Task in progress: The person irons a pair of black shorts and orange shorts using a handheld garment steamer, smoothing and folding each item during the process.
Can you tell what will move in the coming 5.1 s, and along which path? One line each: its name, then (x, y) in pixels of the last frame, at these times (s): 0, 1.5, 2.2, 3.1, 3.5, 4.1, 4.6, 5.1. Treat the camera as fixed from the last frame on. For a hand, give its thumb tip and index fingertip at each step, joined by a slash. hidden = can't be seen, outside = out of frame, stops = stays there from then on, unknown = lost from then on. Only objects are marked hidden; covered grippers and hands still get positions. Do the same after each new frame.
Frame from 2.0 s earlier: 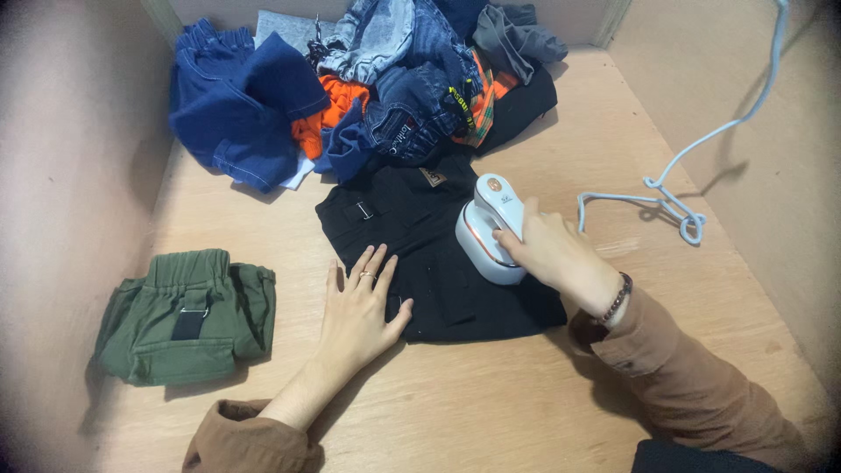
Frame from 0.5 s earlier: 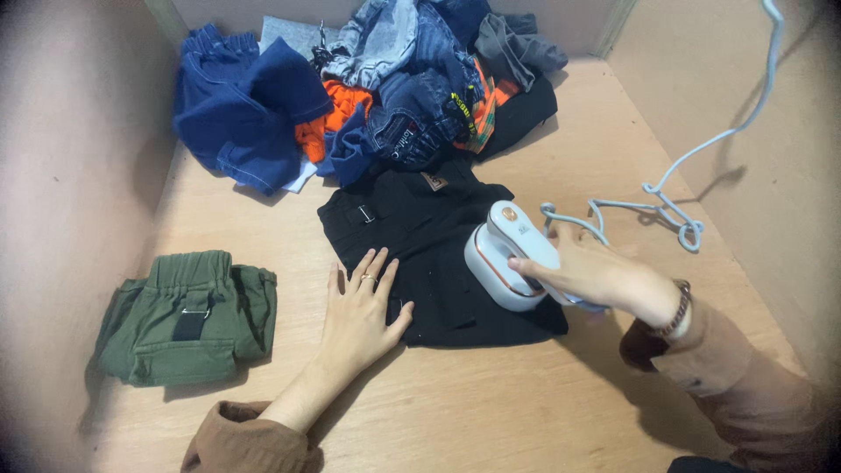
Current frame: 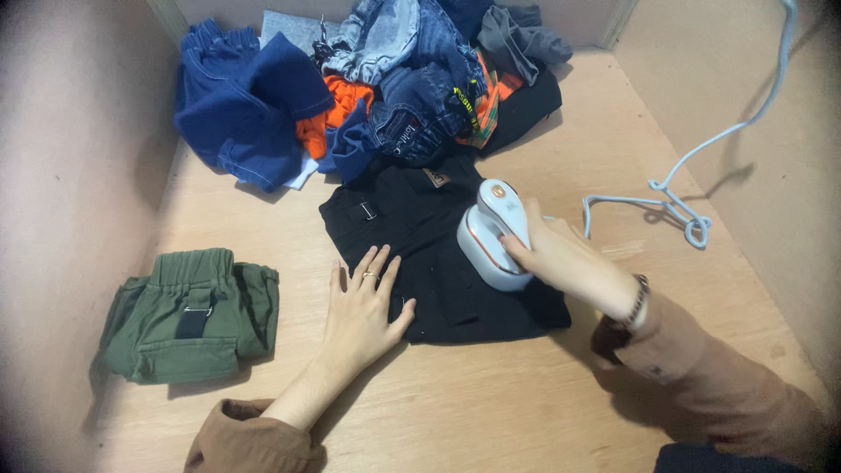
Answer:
white handheld garment steamer: (499, 238) (507, 271) (507, 257) (501, 260) (509, 258) (511, 263) (518, 279) (509, 266)
right hand: (503, 235)/(523, 212) (516, 277)/(505, 220) (514, 256)/(533, 234) (508, 259)/(533, 241) (520, 258)/(544, 244) (513, 250)/(543, 248) (521, 270)/(554, 265) (506, 253)/(541, 246)

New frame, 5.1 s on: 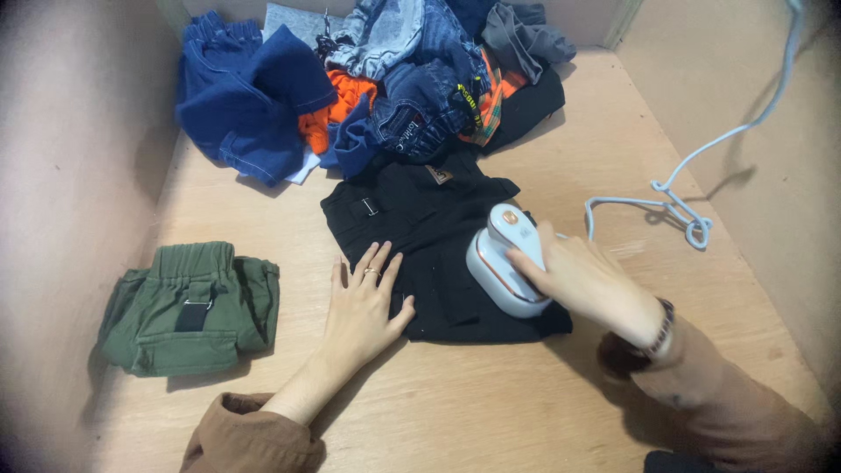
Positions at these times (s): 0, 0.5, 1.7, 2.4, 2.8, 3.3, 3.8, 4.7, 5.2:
white handheld garment steamer: (511, 263) (500, 248) (511, 260) (505, 262) (515, 274) (615, 189) (570, 177) (596, 173) (596, 173)
black shorts: (447, 255) (447, 255) (447, 255) (447, 255) (447, 255) (447, 255) (447, 255) (442, 307) (451, 289)
left hand: (408, 300)/(395, 255) (408, 300)/(394, 254) (408, 300)/(393, 254) (408, 300)/(395, 255) (408, 299)/(395, 254) (407, 299)/(394, 254) (405, 300)/(394, 253) (356, 299)/(330, 252) (369, 321)/(364, 293)
right hand: (509, 250)/(544, 243) (500, 238)/(525, 231) (511, 256)/(503, 203) (488, 253)/(488, 206) (511, 274)/(500, 217) (612, 176)/(620, 125) (567, 166)/(578, 120) (360, 228)/(334, 183) (417, 181)/(403, 155)

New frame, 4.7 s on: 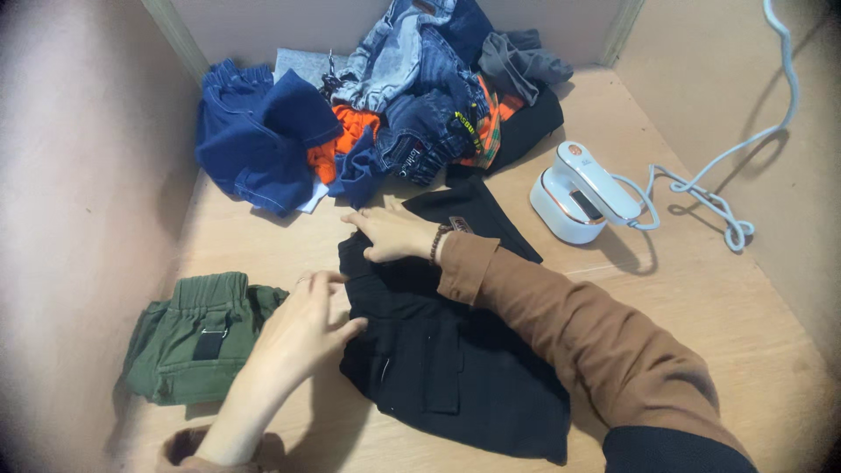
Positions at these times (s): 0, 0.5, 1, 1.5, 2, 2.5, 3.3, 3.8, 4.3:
black shorts: (449, 328) (455, 310) (288, 212) (421, 302) (463, 323) (462, 323) (465, 254) stops
left hand: (362, 323)/(337, 278) (375, 344)/(371, 317) (356, 293)/(356, 244) (500, 385)/(518, 358) (427, 363)/(462, 337) (336, 370)/(358, 351) (371, 216)/(373, 225) (409, 207)/(408, 197) (423, 182)/(413, 198)
right hand: (367, 253)/(341, 211) (416, 207)/(402, 184) (476, 96)/(444, 69) (524, 241)/(506, 230) (591, 338)/(526, 297) (582, 354)/(549, 324) (570, 265)/(560, 274) (557, 246)/(560, 254) (557, 252)/(560, 251)

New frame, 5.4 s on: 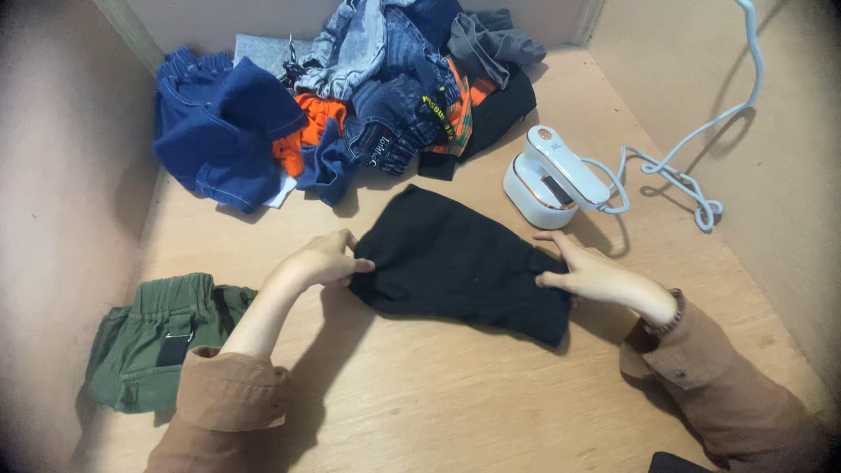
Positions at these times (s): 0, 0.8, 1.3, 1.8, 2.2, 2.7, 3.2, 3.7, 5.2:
white handheld garment steamer: (551, 177) (551, 177) (551, 177) (551, 177) (542, 170) (443, 236) (438, 230) (418, 225) (443, 227)
black shorts: (457, 265) (430, 284) stops
left hand: (371, 267)/(352, 255) (400, 183)/(387, 178) (399, 183)/(388, 177) (430, 285)/(426, 255) (453, 387)/(447, 330) (431, 389)/(446, 335) (429, 384)/(443, 331) (429, 388)/(436, 331) (391, 341)/(394, 300)
right hand: (539, 282)/(537, 240) (487, 228)/(490, 201) (495, 221)/(493, 198) (566, 158)/(585, 121) (542, 168)/(549, 163) (435, 234)/(417, 185) (432, 229)/(409, 180) (415, 224)/(395, 175) (452, 227)/(426, 178)

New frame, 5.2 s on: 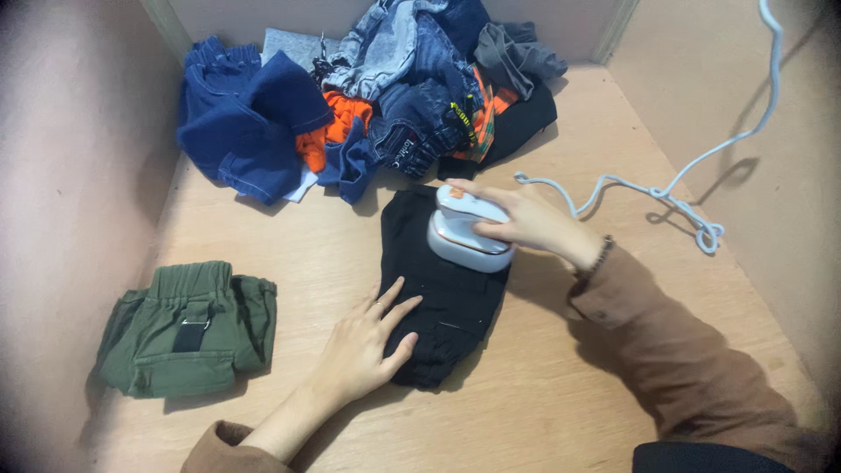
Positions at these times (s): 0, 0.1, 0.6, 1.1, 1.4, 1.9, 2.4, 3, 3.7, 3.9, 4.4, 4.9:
white handheld garment steamer: (470, 230) (452, 222) (490, 240) (489, 241) (481, 230) (467, 225) (468, 238) (466, 258) (443, 271) (418, 252) (428, 255) (453, 279)
left hand: (412, 339)/(416, 299) (413, 339)/(415, 299) (411, 339)/(413, 300) (412, 338)/(414, 300) (413, 338)/(414, 300) (412, 338)/(414, 300) (412, 339)/(413, 300) (412, 337)/(407, 304) (413, 335)/(397, 307) (413, 334)/(396, 310) stops
right hand: (478, 230)/(455, 181) (454, 223)/(431, 174) (494, 238)/(476, 195) (489, 243)/(472, 198) (480, 226)/(474, 180) (463, 225)/(453, 181) (468, 237)/(450, 195) (468, 256)/(460, 202) (435, 268)/(418, 219) (405, 247)/(394, 202) (418, 253)/(406, 206) (451, 283)/(431, 230)

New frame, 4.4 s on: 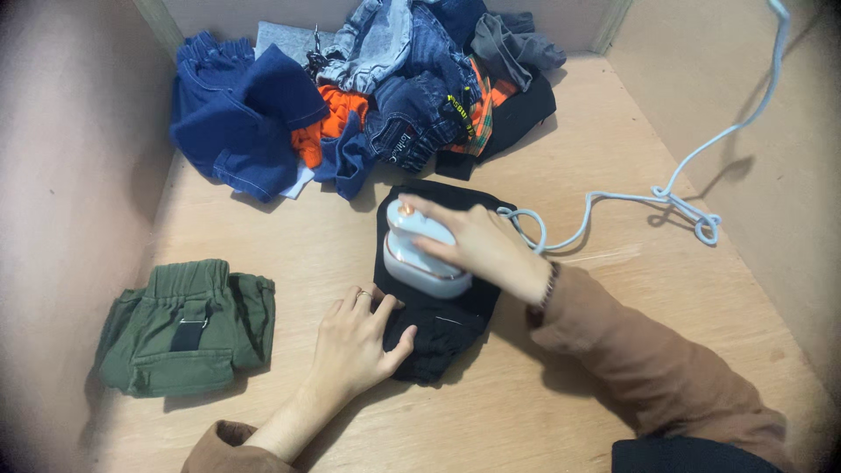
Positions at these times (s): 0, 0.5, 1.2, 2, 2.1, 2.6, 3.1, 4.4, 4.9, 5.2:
white handheld garment steamer: (426, 251) (452, 274) (440, 264) (440, 254) (449, 274) (443, 243) (441, 231) (423, 212) (444, 211) (470, 236)
left hand: (410, 329)/(392, 304) (411, 329)/(391, 309) (424, 361)/(428, 332) stops
right hand: (416, 248)/(403, 201) (449, 279)/(428, 225) (439, 271)/(412, 221) (430, 249)/(414, 200) (441, 275)/(424, 222) (431, 232)/(427, 183) (433, 220)/(431, 174) (409, 202)/(409, 156) (435, 201)/(433, 155) (456, 220)/(454, 177)

